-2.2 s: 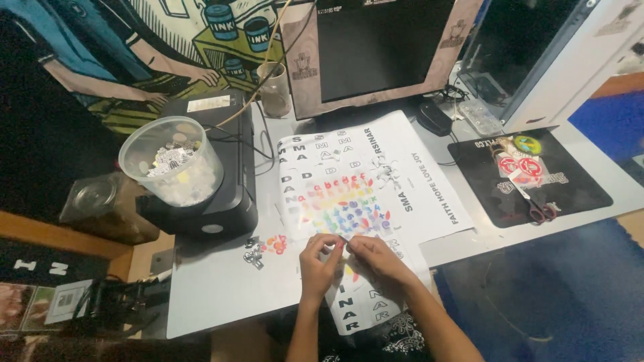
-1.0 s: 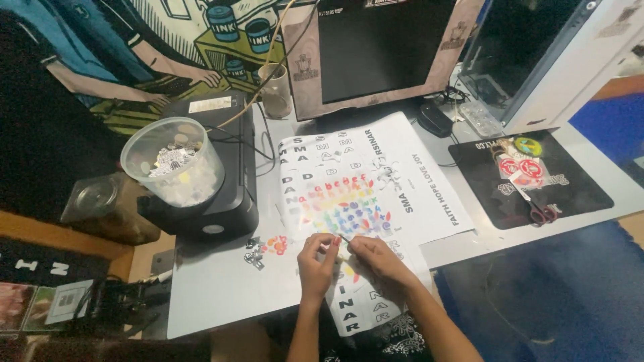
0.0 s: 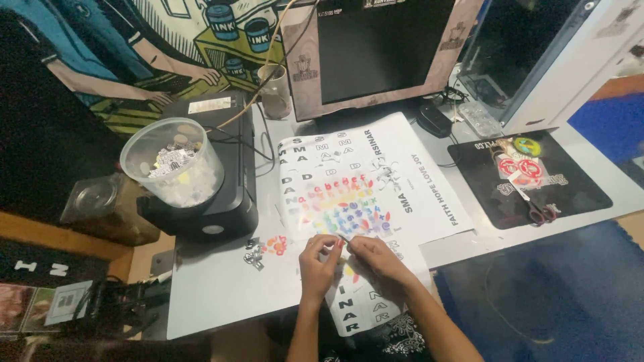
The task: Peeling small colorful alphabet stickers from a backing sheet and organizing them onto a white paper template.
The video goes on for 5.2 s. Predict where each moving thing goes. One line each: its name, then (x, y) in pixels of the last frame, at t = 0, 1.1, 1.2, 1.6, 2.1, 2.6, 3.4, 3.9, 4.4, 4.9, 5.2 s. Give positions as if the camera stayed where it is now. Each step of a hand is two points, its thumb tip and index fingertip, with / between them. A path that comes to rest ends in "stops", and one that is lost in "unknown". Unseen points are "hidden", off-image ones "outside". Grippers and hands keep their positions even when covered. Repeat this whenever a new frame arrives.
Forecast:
small black snips: (347, 241) (348, 241) (348, 241) (348, 241) (348, 240) (348, 239) (348, 238) (351, 235) (354, 226) (352, 231) (351, 234)
red letter sticker: (340, 242) (342, 243) (342, 243) (343, 245) (341, 243) (335, 240) (331, 237) (329, 237) (282, 238) (269, 241) hidden
left hand: (340, 244)/(342, 242) (343, 246)/(345, 244) (343, 245)/(344, 244) (345, 246)/(345, 245) (343, 244)/(343, 245) (336, 242)/(338, 243) (331, 239)/(333, 238) (329, 239)/(330, 237) (281, 241)/(282, 241) (267, 245)/(268, 244) (264, 245)/(263, 244)
right hand: (345, 244)/(358, 259) (346, 244)/(356, 261) (346, 244)/(355, 260) (348, 243)/(357, 259) (346, 243)/(359, 258) (348, 243)/(359, 259) (347, 242)/(358, 258) (352, 237)/(359, 255) (357, 230)/(357, 246) (353, 234)/(355, 250) (353, 235)/(358, 252)

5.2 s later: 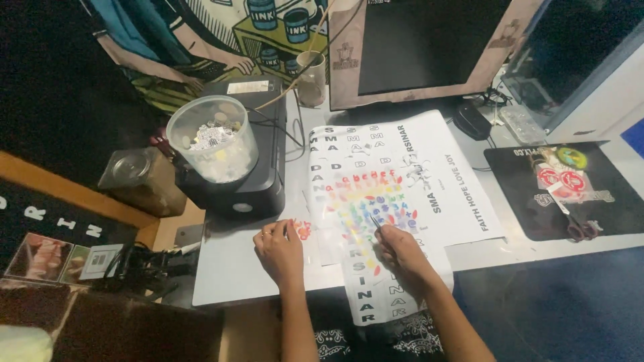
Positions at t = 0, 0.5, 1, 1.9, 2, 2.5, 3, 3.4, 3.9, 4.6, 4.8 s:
small black snips: (377, 226) (377, 226) (389, 218) (401, 220) (401, 220) (403, 219) (406, 219) (395, 220) (373, 229) stops
red-orange letter sticker: hidden hidden hidden hidden hidden (374, 224) (372, 229) (363, 224) (359, 224) (366, 228) (366, 228)
left hand: (289, 227)/(289, 227) (288, 229)/(288, 227) (346, 229)/(340, 215) (380, 231)/(368, 227) (379, 231)/(369, 229) (375, 227)/(368, 222) (374, 230)/(369, 221) (364, 226)/(362, 222) (360, 224)/(355, 219) (367, 227)/(361, 222) (369, 227)/(362, 223)
right hand: (380, 228)/(383, 245) (375, 227)/(382, 245) (393, 218)/(386, 233) (409, 215)/(395, 229) (409, 214)/(393, 228) (389, 224)/(388, 231) (386, 222)/(390, 229) (401, 213)/(381, 226) (372, 239)/(366, 247) (373, 232)/(375, 250) (371, 231)/(373, 249)

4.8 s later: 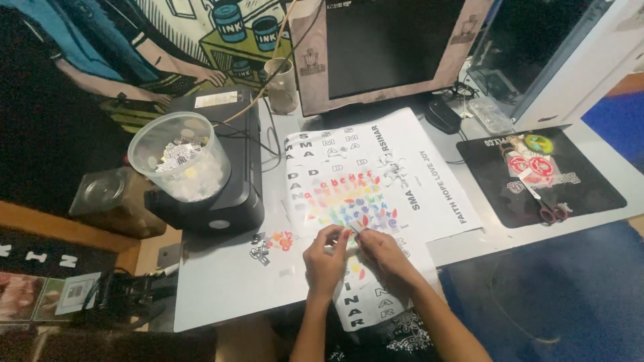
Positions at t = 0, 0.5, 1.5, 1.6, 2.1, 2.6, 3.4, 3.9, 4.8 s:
small black snips: (356, 231) (357, 231) (365, 225) (367, 228) (370, 224) (372, 224) (373, 225) (372, 225) (363, 229)
left hand: (350, 232)/(342, 228) (350, 231)/(343, 227) (346, 233)/(343, 225) (348, 234)/(346, 227) (357, 239)/(354, 226) (357, 237)/(354, 234) (359, 240)/(355, 232) (355, 239)/(354, 230) (342, 232)/(338, 227)
right hand: (351, 236)/(355, 254) (355, 237)/(358, 254) (357, 238)/(353, 242) (349, 244)/(350, 243) (358, 233)/(361, 236) (356, 235)/(357, 240) (355, 235)/(358, 239) (357, 234)/(360, 239) (367, 228)/(356, 242)

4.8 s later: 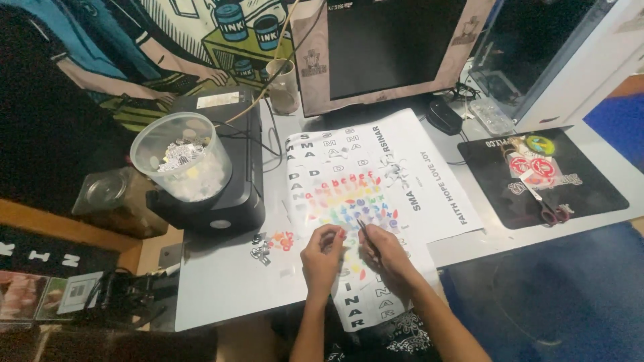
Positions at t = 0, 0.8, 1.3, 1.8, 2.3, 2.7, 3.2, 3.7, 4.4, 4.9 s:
right hand: (367, 228)/(357, 243) (354, 242)/(352, 255) (355, 241)/(355, 254) (351, 242)/(352, 257) (353, 243)/(355, 258) (353, 245)/(354, 257) (354, 241)/(356, 256) (352, 243)/(356, 259) (352, 242)/(359, 259) (354, 239)/(361, 255)

